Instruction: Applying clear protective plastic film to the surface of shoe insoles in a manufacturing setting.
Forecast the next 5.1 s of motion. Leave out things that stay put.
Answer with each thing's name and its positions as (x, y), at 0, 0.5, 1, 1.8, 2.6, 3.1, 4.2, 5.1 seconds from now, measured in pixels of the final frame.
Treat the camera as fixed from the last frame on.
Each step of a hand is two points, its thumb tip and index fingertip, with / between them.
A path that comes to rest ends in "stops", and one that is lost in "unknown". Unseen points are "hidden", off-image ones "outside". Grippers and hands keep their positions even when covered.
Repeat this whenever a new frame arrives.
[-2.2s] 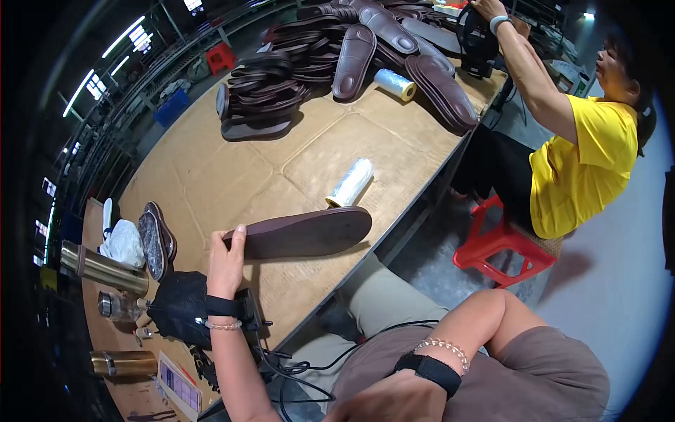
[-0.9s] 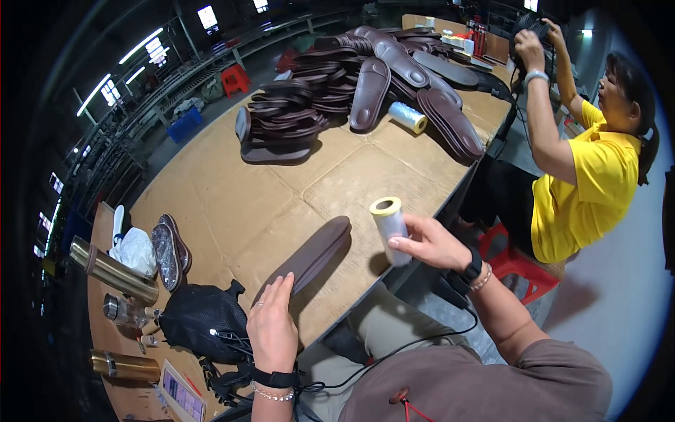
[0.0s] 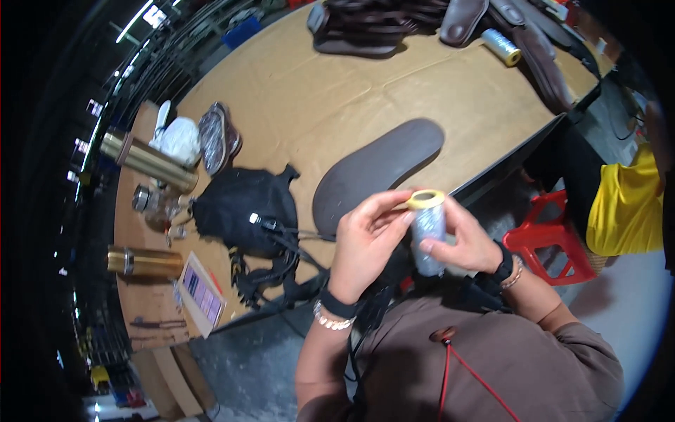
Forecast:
left hand: (410, 215)/(409, 192) (407, 227)/(402, 214) (411, 221)/(407, 209) (412, 223)/(405, 207) (410, 216)/(408, 213) (407, 210)/(408, 203) (411, 213)/(406, 210) (411, 216)/(407, 212)
right hand: (423, 243)/(416, 189) (415, 252)/(409, 191) (413, 246)/(425, 180) (414, 246)/(425, 184) stops

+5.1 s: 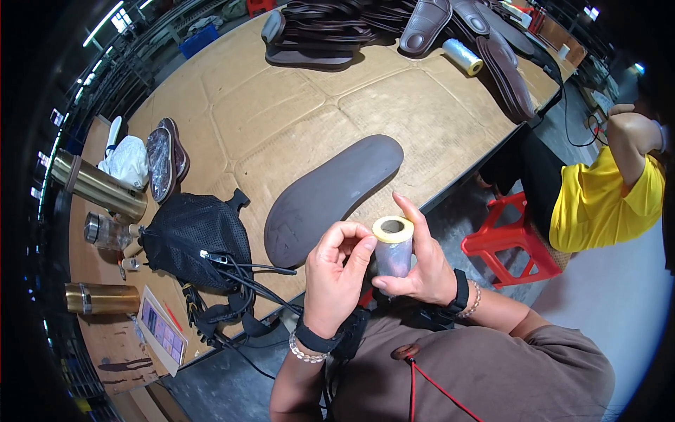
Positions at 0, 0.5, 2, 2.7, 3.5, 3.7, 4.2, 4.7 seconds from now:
dark brown shoe insole: (328, 195) (328, 195) (336, 187) (367, 203) stops
clear film roll with yellow edge: (393, 250) (399, 256) (446, 248) (440, 238) (402, 244) (403, 244) (401, 243) (404, 238)
left hand: (371, 240)/(367, 235) (367, 241)/(366, 242) (316, 234)/(300, 182) (314, 239)/(327, 210) (328, 241)/(323, 230) (324, 238)/(324, 227) (321, 245)/(343, 223) (326, 251)/(342, 226)
right hand: (376, 272)/(391, 202) (385, 261)/(390, 216) (424, 237)/(427, 217) (416, 229)/(418, 206) (373, 231)/(379, 210) (374, 233)/(380, 211) (373, 232)/(380, 210) (377, 238)/(386, 213)

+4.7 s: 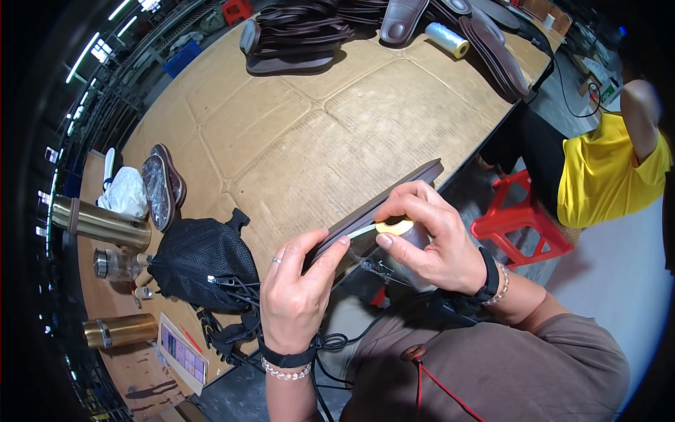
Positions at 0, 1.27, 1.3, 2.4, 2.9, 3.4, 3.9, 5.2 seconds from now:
dark brown shoe insole: (361, 216) (365, 219) (365, 220) (371, 210) (370, 211) (365, 211) (352, 215) (355, 203)
clear film roll with yellow edge: (406, 243) (415, 226) (415, 227) (428, 205) (429, 202) (423, 196) (415, 184) (417, 181)
left hand: (329, 263)/(342, 238) (341, 274)/(355, 252) (342, 275)/(355, 252) (341, 280)/(373, 240) (340, 281)/(375, 240) (336, 277)/(372, 233) (333, 272)/(349, 246) (337, 249)/(375, 196)
right hand: (377, 246)/(384, 218) (393, 224)/(411, 205) (393, 225)/(410, 205) (404, 218)/(415, 187) (411, 208)/(422, 182) (405, 201)/(412, 161) (397, 193)/(402, 167) (394, 193)/(389, 156)

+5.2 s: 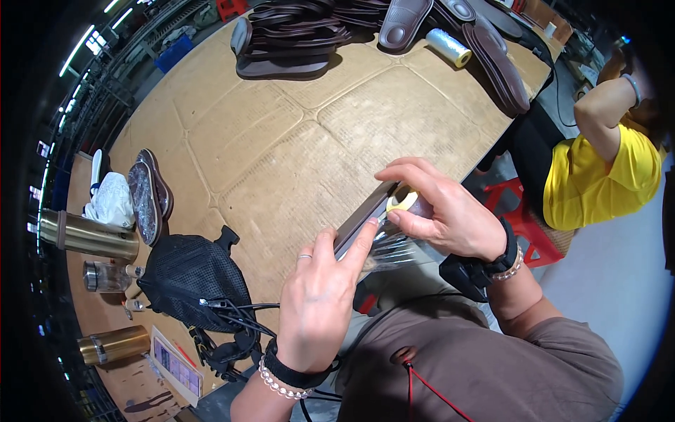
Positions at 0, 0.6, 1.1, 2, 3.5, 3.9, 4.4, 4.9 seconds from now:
dark brown shoe insole: (349, 229) (354, 226) (354, 225) (328, 238) (329, 234) (345, 228) (351, 225) (353, 222)
clear film roll with yellow edge: (413, 207) (422, 198) (418, 195) (409, 188) (405, 184) (404, 188) (425, 186) (430, 187)
left hand: (330, 274)/(369, 222) (333, 279)/(370, 224) (332, 274)/(373, 218) (287, 297)/(317, 256) (290, 294)/(319, 247) (334, 265)/(366, 218) (344, 261)/(372, 210) (350, 263)/(375, 214)
right hand: (390, 220)/(386, 178) (404, 202)/(414, 181) (400, 195)/(400, 172) (392, 190)/(387, 176) (388, 189)/(386, 173) (388, 194)/(385, 176) (400, 204)/(401, 173) (411, 191)/(418, 166)

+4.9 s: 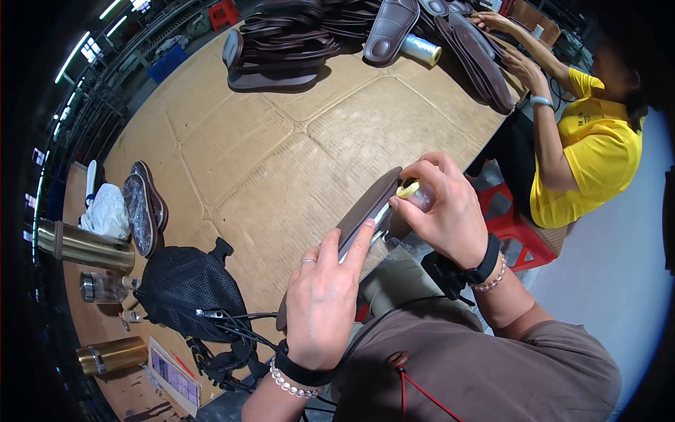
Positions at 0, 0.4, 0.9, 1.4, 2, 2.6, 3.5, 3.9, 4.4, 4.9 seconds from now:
dark brown shoe insole: (344, 232) (341, 233) (342, 231) (342, 229) (331, 242) (342, 233) (347, 229) (346, 228) (345, 222) (336, 236)
clear film roll with yellow edge: (418, 196) (410, 186) (405, 181) (406, 181) (406, 178) (406, 181) (420, 175) stops
left hand: (342, 272)/(365, 224) (325, 273)/(362, 219) (336, 265)/(364, 216) (334, 263)/(370, 212) (301, 307)/(325, 258) (356, 251)/(371, 207) (336, 267)/(372, 210) (334, 265)/(370, 209) (341, 250)/(379, 194) (317, 289)/(351, 228)
right hand: (400, 201)/(405, 176) (396, 196)/(400, 166) (389, 195)/(388, 168) (390, 192)/(388, 168) (390, 191)/(391, 170) (387, 194)/(387, 165) (400, 183)/(412, 155) (395, 185)/(400, 165) (391, 181)/(386, 170) (391, 181)/(387, 171)

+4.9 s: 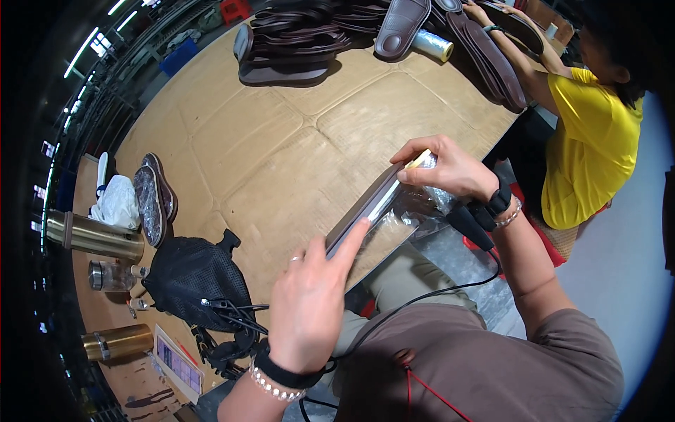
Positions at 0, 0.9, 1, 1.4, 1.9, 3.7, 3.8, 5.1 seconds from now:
dark brown shoe insole: (342, 230) (331, 237) (331, 237) (336, 233) (336, 235) (324, 240) (326, 238) (341, 251)
clear film roll with yellow edge: (425, 169) (421, 179) (422, 179) (426, 189) (424, 182) (416, 185) (416, 184) (409, 186)
left hand: (320, 283)/(357, 223) (375, 200)/(360, 174) (368, 200)/(351, 181) (364, 206)/(350, 196) (363, 204)/(351, 197) (308, 267)/(323, 233) (307, 267)/(327, 234) (365, 225)/(344, 193)
right hand: (399, 177)/(395, 167) (397, 182)/(395, 169) (394, 185)/(392, 170) (399, 185)/(392, 161) (398, 178)/(405, 163) (382, 172)/(368, 168) stops

